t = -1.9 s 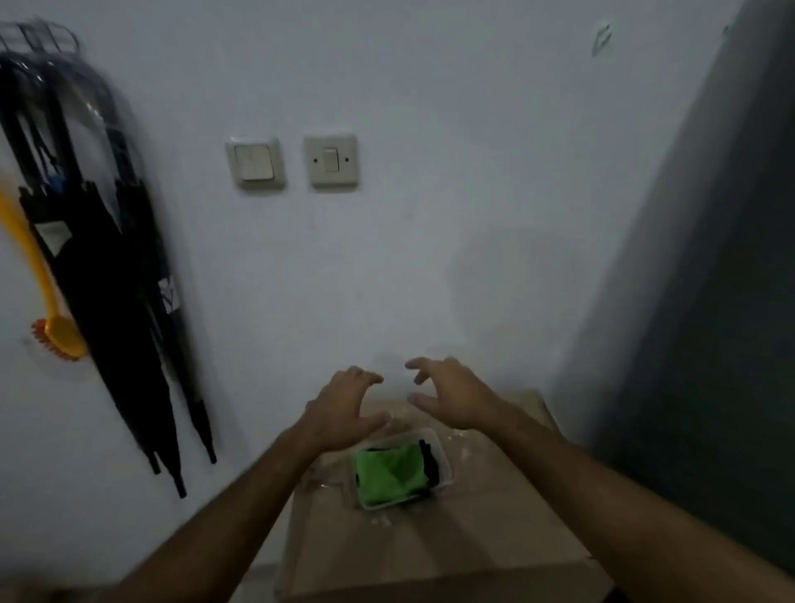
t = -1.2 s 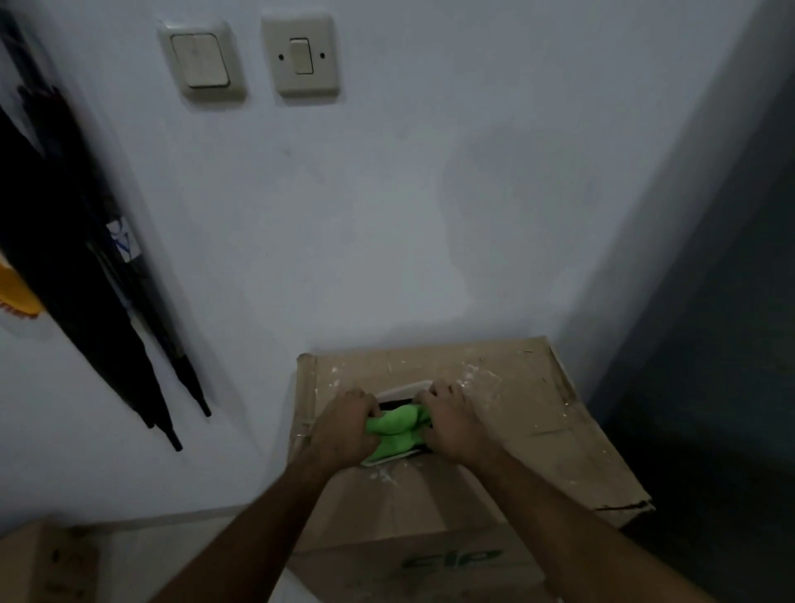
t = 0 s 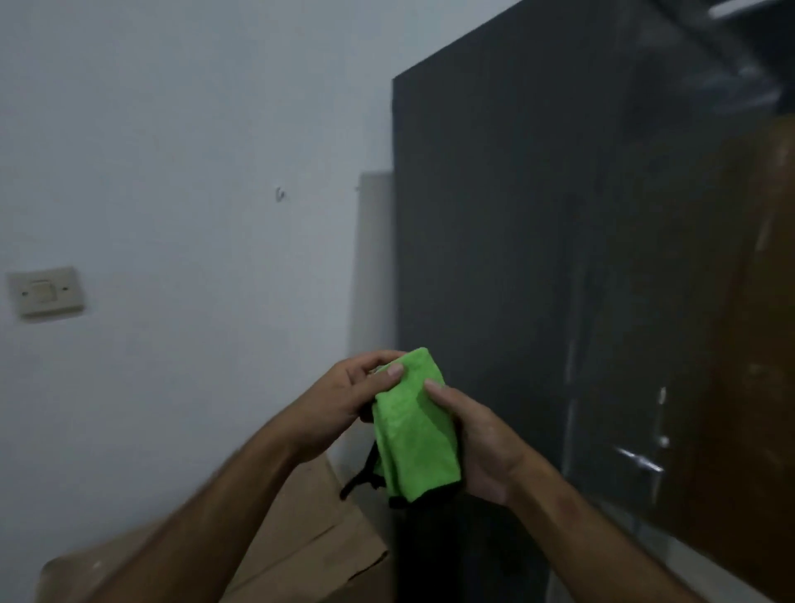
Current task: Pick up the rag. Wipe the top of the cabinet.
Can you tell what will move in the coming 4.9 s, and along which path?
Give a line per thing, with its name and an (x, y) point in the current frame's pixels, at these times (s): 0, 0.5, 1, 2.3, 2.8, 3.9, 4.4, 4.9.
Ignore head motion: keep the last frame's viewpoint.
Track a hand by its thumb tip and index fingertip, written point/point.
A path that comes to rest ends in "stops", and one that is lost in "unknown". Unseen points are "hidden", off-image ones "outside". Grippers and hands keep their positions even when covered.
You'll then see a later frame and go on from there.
green rag with black trim: (416, 429) outside (762, 11) outside (725, 0) outside (750, 18) (773, 32)
left hand: (402, 368)/(419, 364) (715, 183)/(647, 206) (624, 0)/(605, 32) outside outside outside outside (671, 57)/(663, 6)
right hand: (415, 386)/(387, 398) outside/(689, 202) (702, 33)/(706, 5) (644, 15)/outside (669, 30)/(652, 16) (677, 29)/(672, 11) (664, 60)/(656, 49) (708, 61)/(704, 47)

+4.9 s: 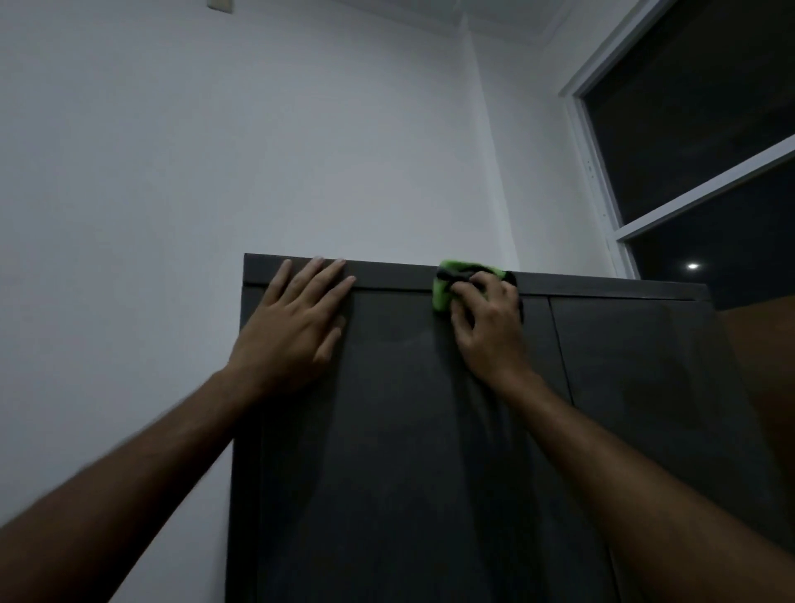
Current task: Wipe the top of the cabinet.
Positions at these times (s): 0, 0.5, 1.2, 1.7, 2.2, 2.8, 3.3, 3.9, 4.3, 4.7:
green rag with black trim: (467, 281) (488, 270) (523, 276) (520, 302) (582, 292) (584, 301) (615, 313) (626, 294) (635, 297) (644, 296)
left hand: (341, 322)/(348, 276) (342, 325)/(348, 278) (450, 353)/(437, 304) (454, 356)/(438, 306) (449, 358)/(436, 307) (529, 357)/(509, 310) (523, 357)/(506, 310) (556, 355)/(534, 313) (594, 355)/(568, 314) (582, 358)/(565, 313)
right hand: (456, 303)/(455, 289) (472, 294)/(469, 282) (507, 300)/(502, 288) (516, 332)/(507, 318) (572, 315)/(566, 301) (578, 329)/(569, 315) (614, 339)/(606, 323) (617, 318)/(606, 306) (629, 323)/(618, 311) (638, 319)/(625, 306)

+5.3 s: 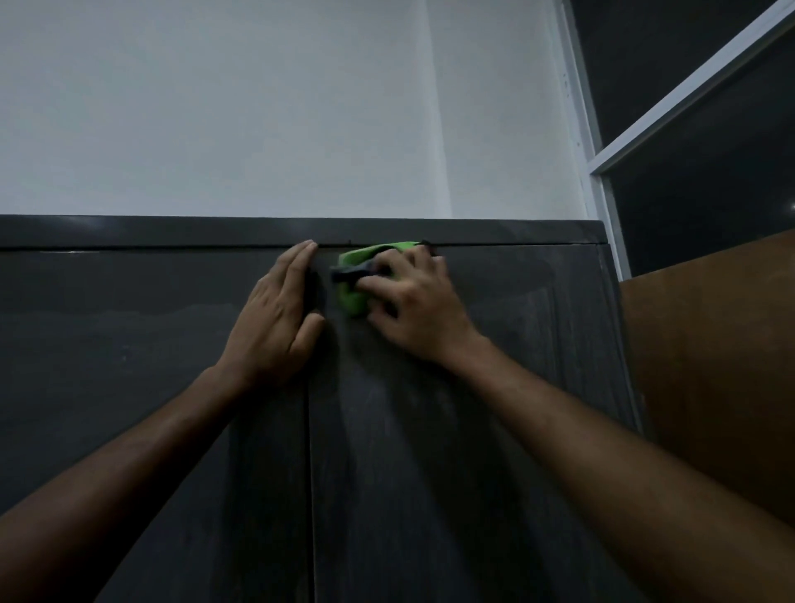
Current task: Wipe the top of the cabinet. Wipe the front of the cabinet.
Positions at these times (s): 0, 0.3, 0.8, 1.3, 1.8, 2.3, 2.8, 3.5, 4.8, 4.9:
green rag with black trim: (370, 270) (406, 243) (493, 267) (575, 232) (584, 223) (586, 295) (596, 283) (581, 309) (529, 301) (529, 300)
left hand: (318, 313)/(311, 247) (337, 317)/(334, 269) (365, 336)/(362, 279) (394, 339)/(384, 281) stops
right hand: (373, 305)/(364, 285) (392, 283)/(388, 265) (494, 300)/(487, 284) (574, 247)/(573, 233) (576, 240)/(573, 227) (583, 319)/(576, 303) (589, 295)/(591, 286) (578, 322)/(575, 305) (529, 329)/(513, 305) (534, 326)/(516, 303)

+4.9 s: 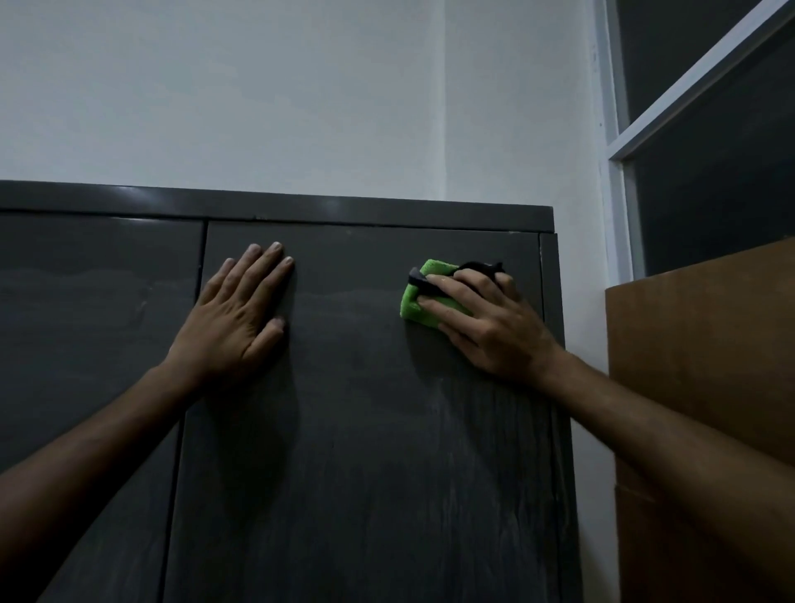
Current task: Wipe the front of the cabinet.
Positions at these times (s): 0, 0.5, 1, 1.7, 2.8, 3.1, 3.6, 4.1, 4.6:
green rag with black trim: (440, 290) (412, 291) (345, 339) (290, 339) (176, 353) (150, 336) (144, 316) (136, 279) (58, 370)
left hand: (281, 317)/(282, 258) (281, 318)/(282, 258) (224, 340)/(223, 280) (202, 341)/(207, 280) (108, 345)/(118, 284) (70, 351)/(80, 290) (68, 349)/(80, 289) (59, 348)/(76, 289) outside/(13, 291)
right hand: (443, 319)/(425, 292) (415, 309)/(402, 285) (349, 365)/(335, 346) (293, 364)/(281, 343) (181, 378)/(174, 359) (153, 359)/(146, 339) (156, 335)/(149, 317) (137, 299)/(138, 275) (74, 391)/(62, 373)

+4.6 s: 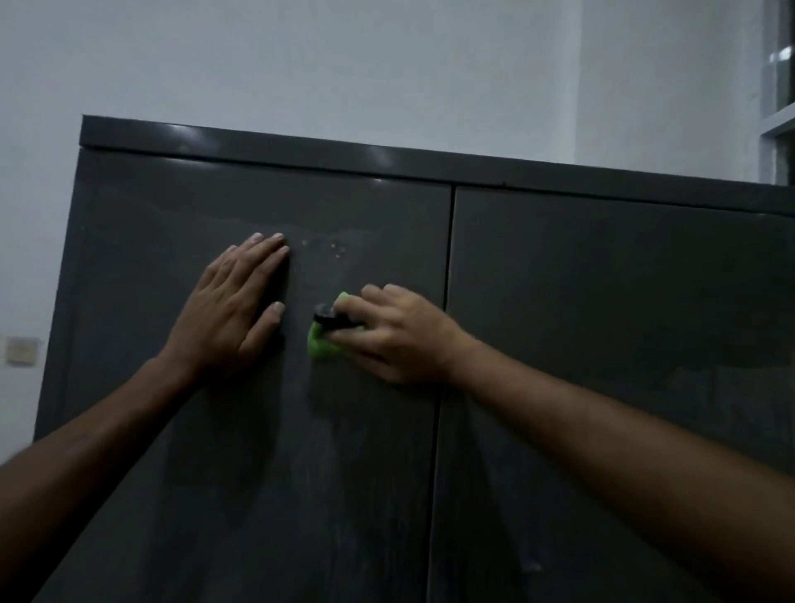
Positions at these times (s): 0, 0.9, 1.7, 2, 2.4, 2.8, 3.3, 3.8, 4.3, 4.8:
green rag with black trim: (334, 324) (334, 218) (237, 273) (217, 255) (199, 272) (217, 224) (171, 270) (161, 218) (100, 250) (92, 181)
left hand: (279, 301)/(280, 245) (189, 298)/(204, 240) (183, 301)/(199, 240) (153, 299)/(167, 241) (153, 302)/(163, 242) (151, 303)/(162, 242) (142, 303)/(149, 240) (87, 295)/(73, 238) (83, 303)/(69, 244) (21, 280)/(73, 254)
right hand: (352, 345)/(334, 328) (329, 233)/(333, 211) (242, 295)/(236, 275) (225, 281)/(218, 258) (211, 293)/(202, 274) (220, 241)/(219, 222) (178, 297)/(171, 276) (171, 242)/(167, 222) (109, 272)/(103, 249) (100, 200)/(99, 177)

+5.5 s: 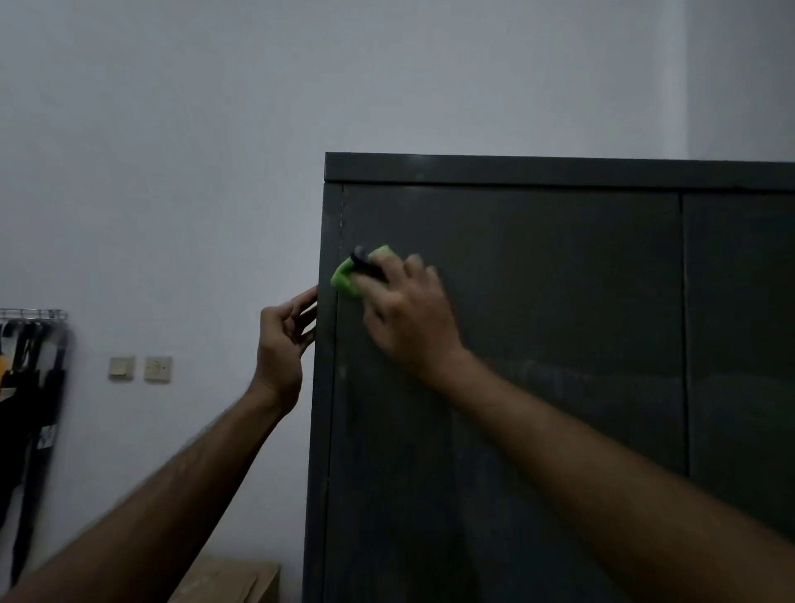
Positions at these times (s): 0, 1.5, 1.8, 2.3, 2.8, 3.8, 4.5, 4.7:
green rag with black trim: (360, 271) (423, 391) (457, 385) (533, 375) (507, 307) (533, 429) (584, 420) (679, 385)
left hand: (284, 304)/(326, 287) (392, 391)/(389, 328) (390, 390)/(389, 327) (392, 391)/(388, 328) (392, 390)/(385, 325) (445, 404)/(460, 343) (496, 395)/(508, 333) (496, 395)/(508, 334)
right hand: (370, 306)/(356, 278) (437, 420)/(416, 397) (466, 418)/(452, 388) (538, 402)/(528, 373) (498, 329)/(503, 304) (539, 459)/(525, 434) (579, 440)/(577, 411) (667, 400)/(674, 373)

